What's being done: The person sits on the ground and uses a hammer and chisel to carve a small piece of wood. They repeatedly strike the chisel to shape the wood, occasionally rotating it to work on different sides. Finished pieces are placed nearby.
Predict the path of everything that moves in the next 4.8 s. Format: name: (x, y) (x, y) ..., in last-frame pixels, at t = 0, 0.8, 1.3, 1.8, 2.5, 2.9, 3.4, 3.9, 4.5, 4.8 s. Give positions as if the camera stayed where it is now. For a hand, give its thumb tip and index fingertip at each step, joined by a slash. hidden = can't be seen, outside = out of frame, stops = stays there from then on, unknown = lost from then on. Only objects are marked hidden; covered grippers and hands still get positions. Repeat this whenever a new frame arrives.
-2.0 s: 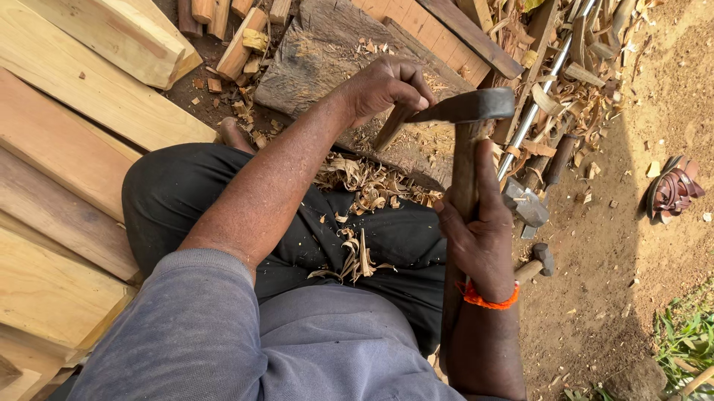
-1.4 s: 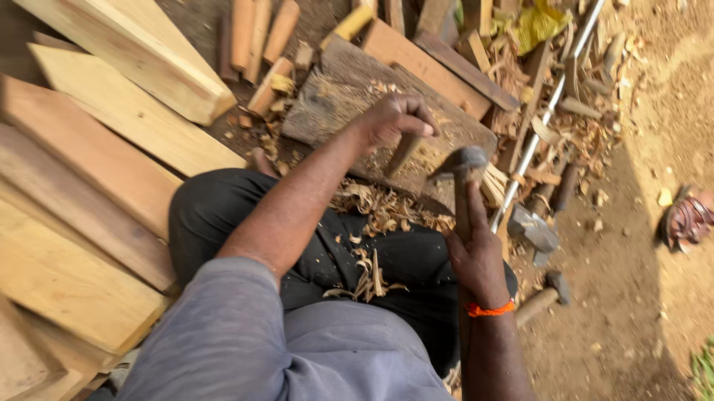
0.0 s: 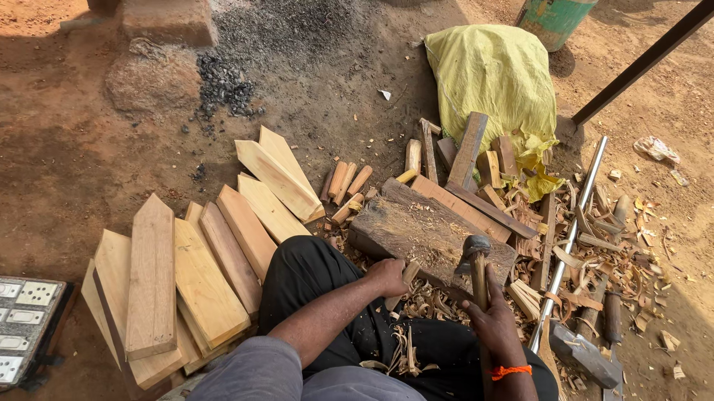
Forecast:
adze with wooden handle: (480, 281) (460, 284) (447, 259) (445, 259) (452, 263) (452, 268) (456, 283) (453, 280) stops
short carved wooden peg: (403, 283) (350, 225) (383, 243) (363, 160) (362, 183) (366, 184) (368, 201) (375, 200) (401, 214) (407, 220)
left hand: (406, 287)/(400, 273) (353, 207)/(362, 216) (395, 225)/(394, 231) (368, 133)/(363, 147) (354, 153)/(364, 166) (364, 160)/(370, 172) (368, 177)/(370, 189) (384, 181)/(379, 187) (407, 222)/(398, 213) (404, 231)/(403, 222)
right hand: (462, 301)/(492, 264) (426, 265)/(416, 279) (443, 262)/(438, 268) (439, 265)/(455, 246) (437, 273)/(458, 240) (440, 284)/(462, 253) (443, 305)/(460, 269) (447, 300)/(463, 265) (450, 296)/(467, 271) (445, 292)/(462, 271)

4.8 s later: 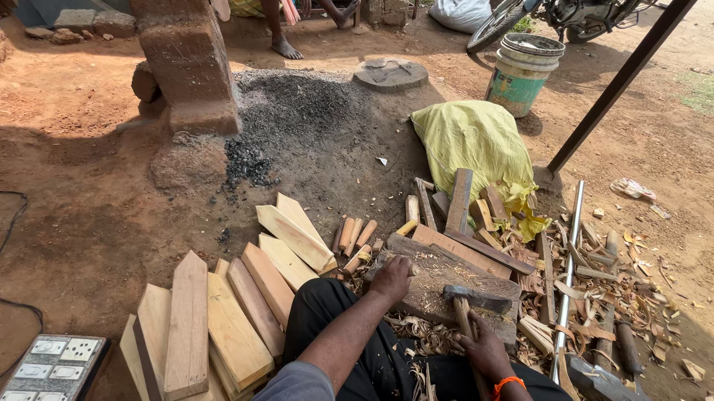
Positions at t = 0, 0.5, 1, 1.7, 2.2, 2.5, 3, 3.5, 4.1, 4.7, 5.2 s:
adze with wooden handle: (464, 322) (465, 323) (464, 321) (463, 318) (463, 323) (464, 322) (463, 326) (458, 303) (452, 300) (456, 307) (461, 311)
short carved wooden peg: (409, 271) (409, 263) (405, 262) (400, 252) (352, 239) (274, 227) (391, 121) (376, 219) (378, 220) (414, 255) (406, 271)
left hand: (408, 282)/(406, 273) (409, 274)/(406, 265) (409, 270)/(402, 261) (410, 259)/(396, 246) (347, 223)/(349, 226) (271, 220)/(279, 225) (367, 132)/(398, 141) (360, 204)/(383, 217) (363, 197)/(384, 211) (418, 265)/(411, 257) (394, 283)/(397, 269)
right hand: (457, 339)/(472, 316) (453, 340)/(469, 313) (456, 331)/(471, 305) (456, 327)/(471, 304) (456, 329)/(470, 303) (455, 336)/(469, 308) (458, 336)/(472, 309) (458, 326)/(469, 301) (457, 320)/(467, 297) (457, 322)/(468, 301) (454, 327)/(470, 302)

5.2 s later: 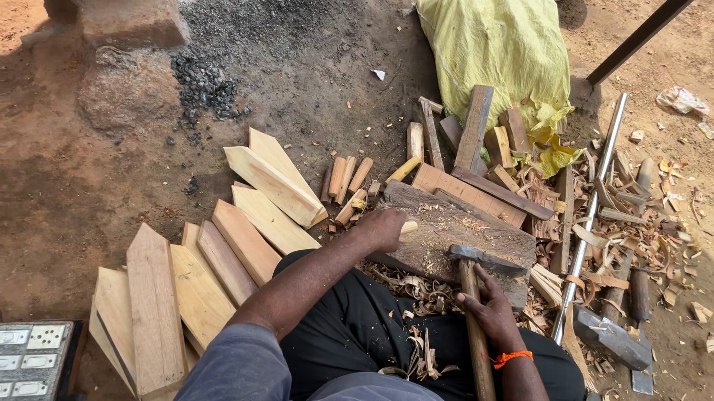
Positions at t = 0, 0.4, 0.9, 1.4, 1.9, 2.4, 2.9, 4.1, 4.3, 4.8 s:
adze with wooden handle: (470, 290) (467, 291) (460, 280) (460, 280) (460, 280) (460, 280) (464, 292) (455, 244) (458, 262) (453, 284)
short carved wooden peg: (405, 228) (411, 205) (408, 226) (410, 226) (411, 222) (410, 216) (403, 219) (405, 230) stops
left hand: (390, 243)/(394, 225) (398, 229)/(407, 208) (411, 220)/(407, 208) (417, 224)/(409, 206) (418, 225)/(410, 202) (414, 218)/(409, 200) (398, 188)/(414, 194) (413, 206)/(413, 210) (411, 204)/(411, 208) (422, 206)/(423, 211)
right hand: (458, 296)/(478, 265) (458, 300)/(476, 267) (662, 331)/(616, 272) (431, 313)/(444, 279) (427, 301)/(439, 263) (564, 309)/(551, 254) (466, 322)/(476, 272) (462, 285)/(479, 238) (464, 280)/(474, 248) (323, 231)/(311, 167)

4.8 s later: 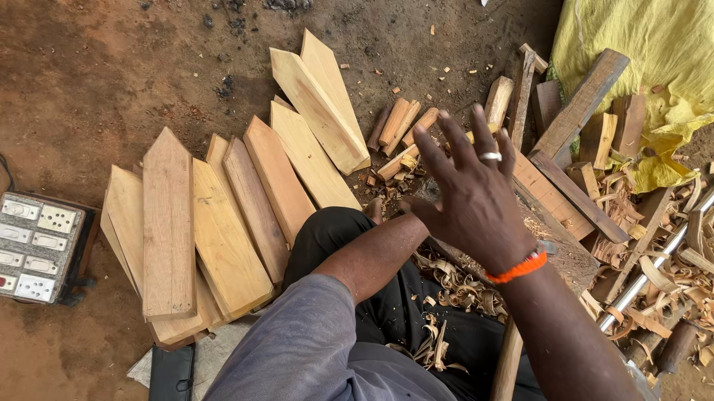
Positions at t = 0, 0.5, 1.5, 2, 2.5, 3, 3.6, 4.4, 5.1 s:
adze with wooden handle: (518, 325) (518, 325) (549, 266) (575, 257) (562, 257) (543, 251) (513, 252) (540, 245) (550, 251)
left hand: (509, 199)/(506, 204) (491, 193)/(490, 205) (497, 189)/(491, 195) (499, 191)/(492, 195) (496, 193)/(490, 197) (499, 189)/(491, 192) (499, 186)/(493, 190) (502, 190)/(497, 193) (500, 198)/(496, 200)
right hand: (405, 211)/(421, 128) (705, 138)/outside (521, 306)/(564, 257) (531, 290)/(592, 248) (528, 292)/(571, 248) (515, 288)/(552, 242) (499, 285)/(524, 233) (517, 284)/(550, 233) (517, 289)/(560, 243)

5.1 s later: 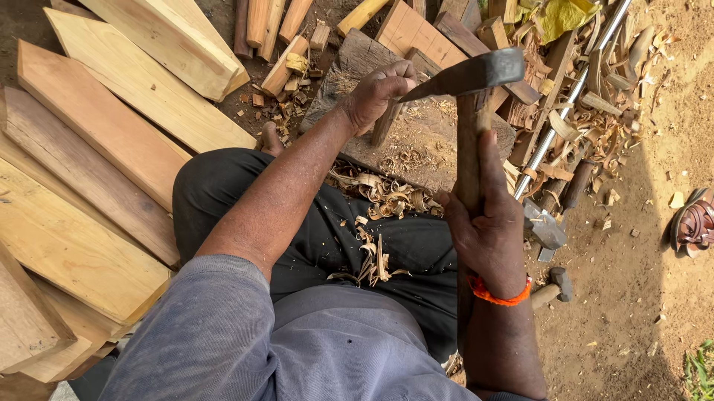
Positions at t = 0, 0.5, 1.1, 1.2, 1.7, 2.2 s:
adze with wooden handle: (472, 145) (441, 146) (436, 158) (461, 144) (441, 144) (447, 154)
left hand: (410, 85)/(406, 88) (409, 77)/(404, 82) (409, 75)/(402, 76) (414, 76)/(402, 76) (410, 72)/(401, 77) (407, 66)/(402, 75)
right hand: (441, 195)/(483, 135) (427, 192)/(456, 128) (422, 200)/(444, 140) (443, 198)/(476, 140) (431, 202)/(451, 144) (434, 198)/(460, 137)

